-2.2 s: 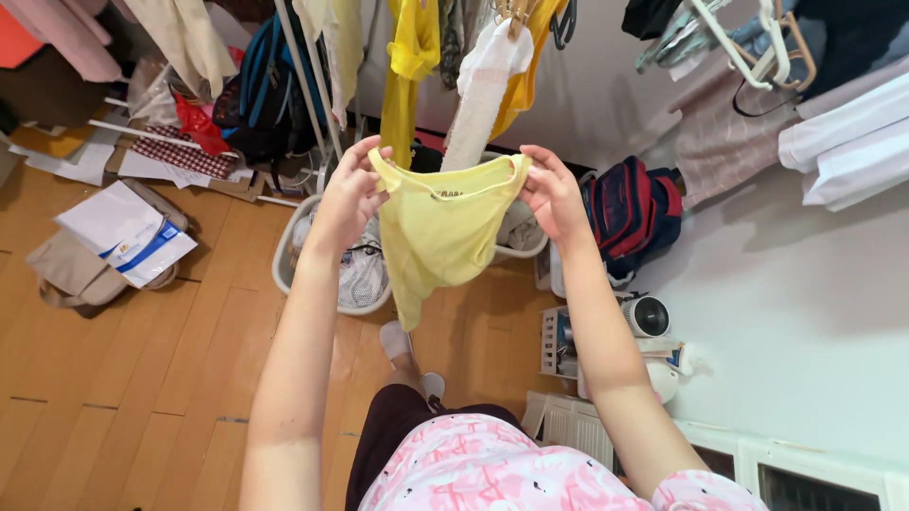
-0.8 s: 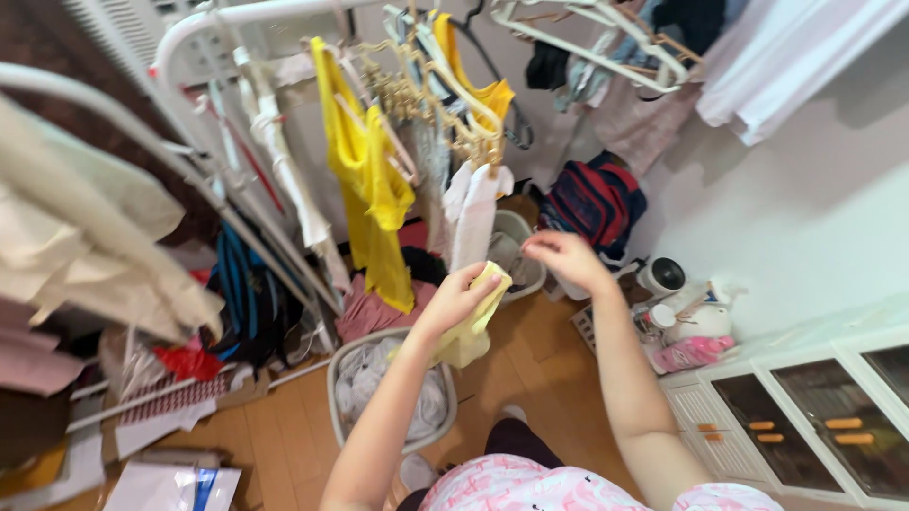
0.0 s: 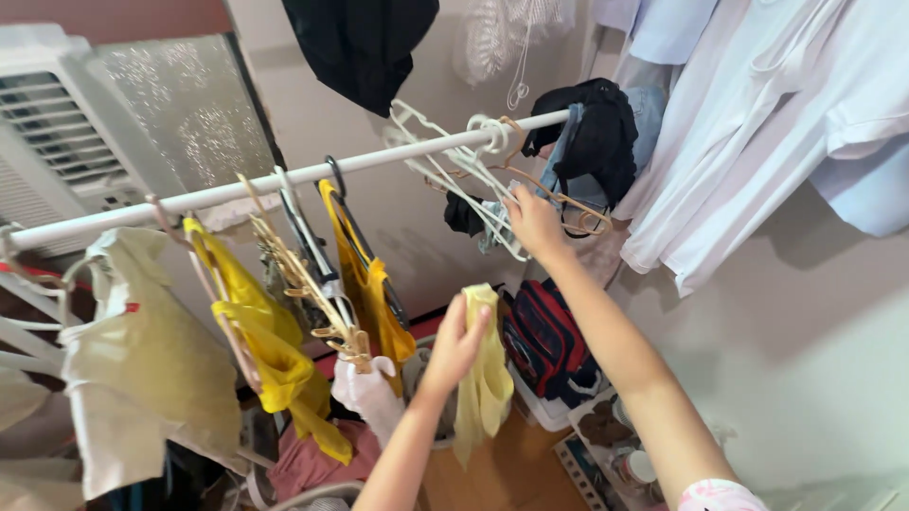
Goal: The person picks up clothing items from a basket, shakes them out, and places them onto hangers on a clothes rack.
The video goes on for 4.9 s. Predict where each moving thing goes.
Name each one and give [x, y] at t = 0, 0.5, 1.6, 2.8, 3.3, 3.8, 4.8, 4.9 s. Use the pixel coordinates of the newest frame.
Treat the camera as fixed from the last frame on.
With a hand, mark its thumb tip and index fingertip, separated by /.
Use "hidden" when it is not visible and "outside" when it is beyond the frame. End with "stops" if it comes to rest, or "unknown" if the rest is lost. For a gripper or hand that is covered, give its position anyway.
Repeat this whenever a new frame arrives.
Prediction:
pale yellow tank top: [484, 376] [459, 308] [501, 345] [423, 227] stops
white plastic hanger: [462, 192] [539, 286] [500, 305] hidden hidden hidden hidden hidden
left hand: [486, 309]/[484, 299] [464, 269]/[456, 253] [455, 288]/[433, 280] outside outside outside [183, 504]/[205, 494] [197, 498]/[212, 485]
right hand: [505, 199]/[513, 194] [566, 317]/[552, 308] [508, 306]/[512, 319] [414, 499]/[401, 496] outside [342, 500]/[340, 497] [358, 422]/[340, 404] [349, 423]/[340, 408]

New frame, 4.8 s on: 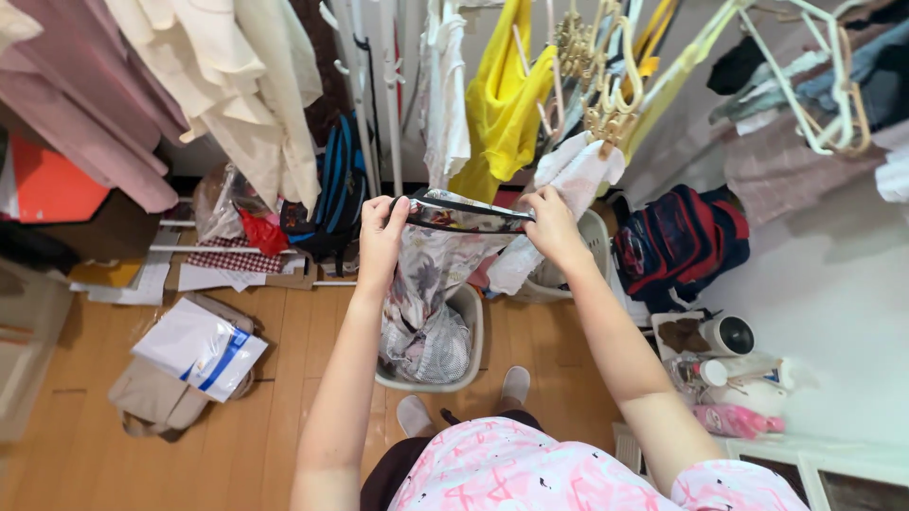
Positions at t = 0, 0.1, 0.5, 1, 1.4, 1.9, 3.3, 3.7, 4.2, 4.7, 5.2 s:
floral top with black trim: [447, 255] [453, 256] [472, 264] [467, 274] [471, 267] [531, 276] [703, 148] [681, 173] [678, 180] [666, 207] [699, 200]
white plastic hanger: [802, 78] [802, 78] [802, 78] [802, 78] [802, 78] [802, 78] [776, 10] [770, 92] [793, 180] [696, 154] [722, 161]
left hand: [405, 201]/[412, 207] [419, 201]/[422, 202] [464, 234]/[473, 191] [416, 193]/[420, 196] [433, 212]/[449, 220] [505, 245]/[507, 243] [725, 120]/[711, 122] [690, 114]/[678, 106] [706, 143]/[695, 147] [616, 111]/[614, 116] [671, 147]/[669, 132]
right hand: [530, 219]/[523, 197] [521, 217]/[517, 202] [485, 251]/[485, 242] [513, 279]/[520, 252] [571, 228]/[561, 225] [587, 269]/[585, 267] [755, 84]/[775, 79] [741, 177]/[739, 178] [799, 200]/[747, 203] [727, 166]/[704, 208] [709, 185]/[704, 207]

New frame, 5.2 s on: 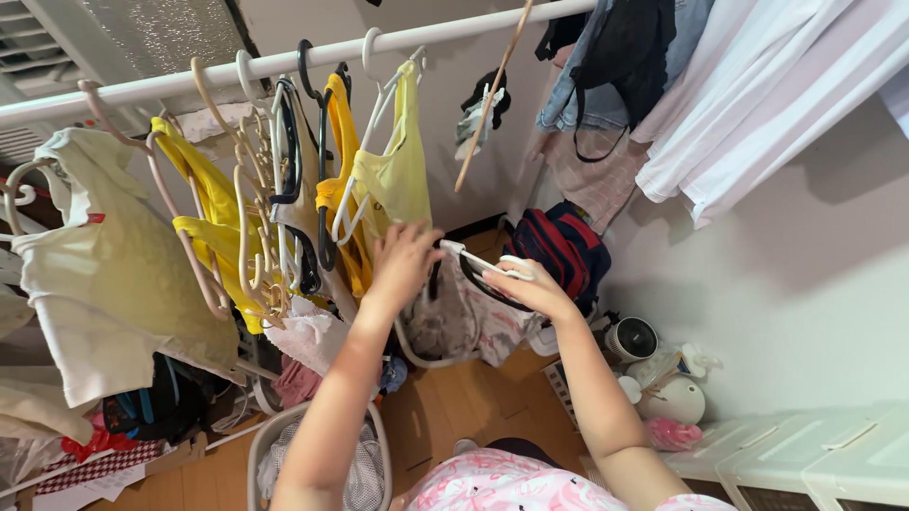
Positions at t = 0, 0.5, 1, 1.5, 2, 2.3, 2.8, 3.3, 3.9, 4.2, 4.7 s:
pale yellow tank top: [398, 170] [398, 170] [404, 200] [373, 223] stops
white plastic hanger: [372, 142] [372, 142] [365, 119] [370, 224] stops
floral top with black trim: [469, 309] [461, 336] [489, 227] [429, 157] hidden hidden hidden hidden [434, 264] stops
white plastic hanger: [476, 261] [486, 260] [507, 138] [432, 127] hidden hidden hidden hidden [454, 179] stops
light pink shirt: hidden hidden hidden hidden [342, 474] [342, 474] [354, 459] [287, 407] [298, 433] [264, 462] [237, 470]
left hand: [436, 249]/[430, 233] [408, 206]/[413, 193] [374, 195]/[370, 172] [430, 317]/[423, 287] [361, 509]/[333, 501] outside/[327, 502] [330, 501]/[320, 487] [301, 429]/[294, 408] [135, 459]/[165, 459] [203, 416]/[204, 394] [194, 418]/[199, 406]
right hand: [487, 274]/[497, 290] [506, 267]/[492, 235] [546, 172]/[525, 147] [466, 171]/[470, 141] [398, 414]/[392, 409] [341, 467]/[334, 464] [358, 447]/[362, 444] [318, 376]/[309, 372] [400, 318]/[393, 312] [314, 408]/[315, 381] [282, 406]/[271, 413]

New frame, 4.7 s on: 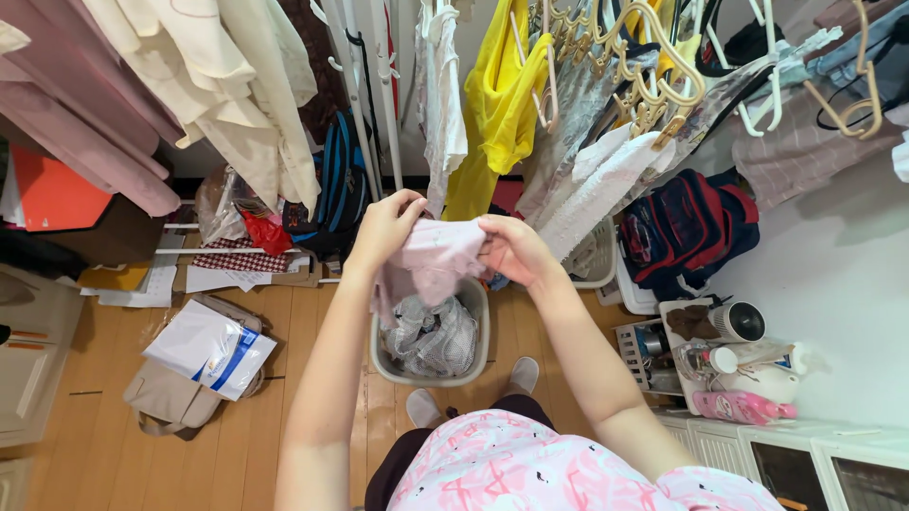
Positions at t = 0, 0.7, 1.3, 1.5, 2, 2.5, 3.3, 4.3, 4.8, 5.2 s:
light pink shirt: [438, 255] [470, 283] [540, 297] [607, 298] [643, 276] [571, 278] [466, 281] [360, 342] [136, 269] outside
left hand: [420, 200]/[420, 196] [476, 233]/[483, 214] [521, 279]/[519, 270] [539, 296]/[544, 277] [570, 225]/[575, 231] [539, 253]/[539, 259] [373, 273]/[374, 270] [325, 315]/[337, 301] [98, 233]/[134, 233] outside
right hand: [486, 221]/[469, 226] [489, 241]/[498, 204] [619, 246]/[611, 232] [719, 267]/[721, 251] [765, 274]/[763, 267] [619, 278]/[614, 271] [541, 262]/[537, 251] [358, 320]/[348, 311] [112, 138]/[100, 121] outside

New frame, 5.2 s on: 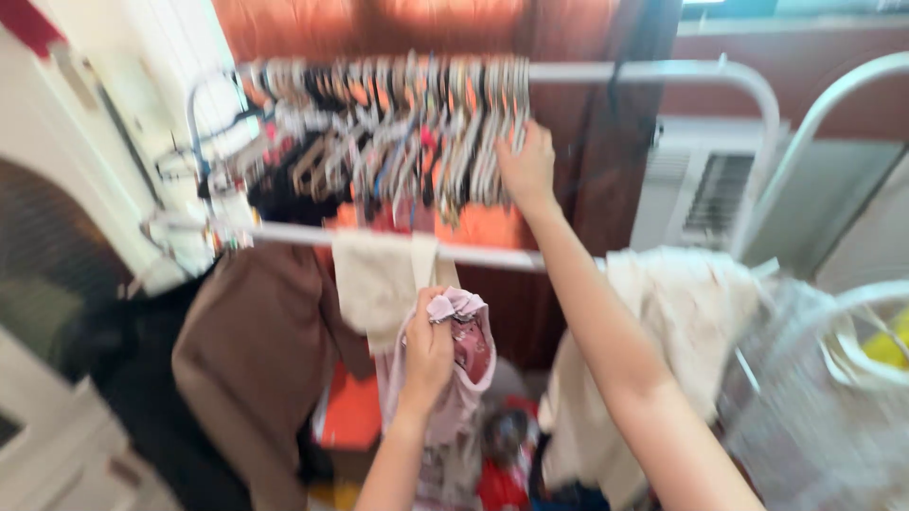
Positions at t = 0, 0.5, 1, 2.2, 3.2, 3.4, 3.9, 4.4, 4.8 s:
light pink shirt: [457, 355] [454, 282] [460, 283] [533, 462] [521, 452] [532, 450] [567, 452] stops
bunch of white hangers: [504, 135] [488, 151] [495, 144] [689, 459] [561, 302] [563, 298] [577, 308] [631, 344] [631, 344]
left hand: [443, 303]/[452, 298] [453, 198]/[455, 200] [457, 202]/[461, 205] [503, 376]/[517, 379] [499, 396]/[506, 404] [512, 383]/[519, 393] [539, 356]/[575, 373] [545, 363]/[571, 365] [551, 372]/[570, 369]
right hand: [500, 146]/[523, 129] [476, 169]/[478, 169] [486, 157]/[487, 156] outside [551, 282]/[552, 288] [553, 293]/[549, 301] [587, 285]/[565, 302] [585, 293]/[579, 303] [565, 332]/[584, 323]

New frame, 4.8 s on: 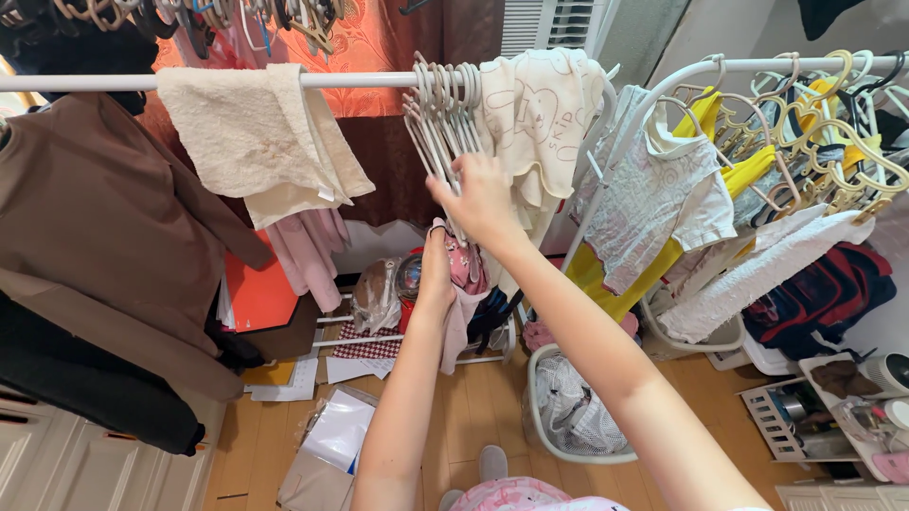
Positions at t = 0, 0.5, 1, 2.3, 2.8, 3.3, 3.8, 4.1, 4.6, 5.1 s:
light pink shirt: [462, 291] [455, 321] [490, 370] [649, 447] [689, 425] [869, 463] [820, 204] [766, 182] [772, 188] [772, 188]
white plastic hanger: hidden [449, 186] [641, 312] [691, 402] [745, 400] outside [839, 132] [782, 107] stops
cream bunny-print garment: [540, 128] [540, 128] [540, 128] [540, 128] [540, 128] [540, 128] [540, 128] [540, 128] [693, 108] [700, 231]
left hand: [438, 223]/[455, 218] [432, 262]/[430, 264] [511, 306]/[509, 307] [637, 318]/[635, 315] [681, 350]/[676, 345] [780, 253]/[824, 226] [727, 220]/[740, 207] [718, 222]/[748, 194] [601, 237]/[591, 209] [600, 289]/[563, 241]
right hand: [445, 180]/[461, 169] [522, 256]/[524, 240] [657, 352]/[608, 363] [722, 415]/[719, 441] [783, 437]/[786, 424] outside [881, 214]/[880, 213] [792, 180]/[809, 168] [605, 180]/[615, 154] [722, 329]/[703, 296]

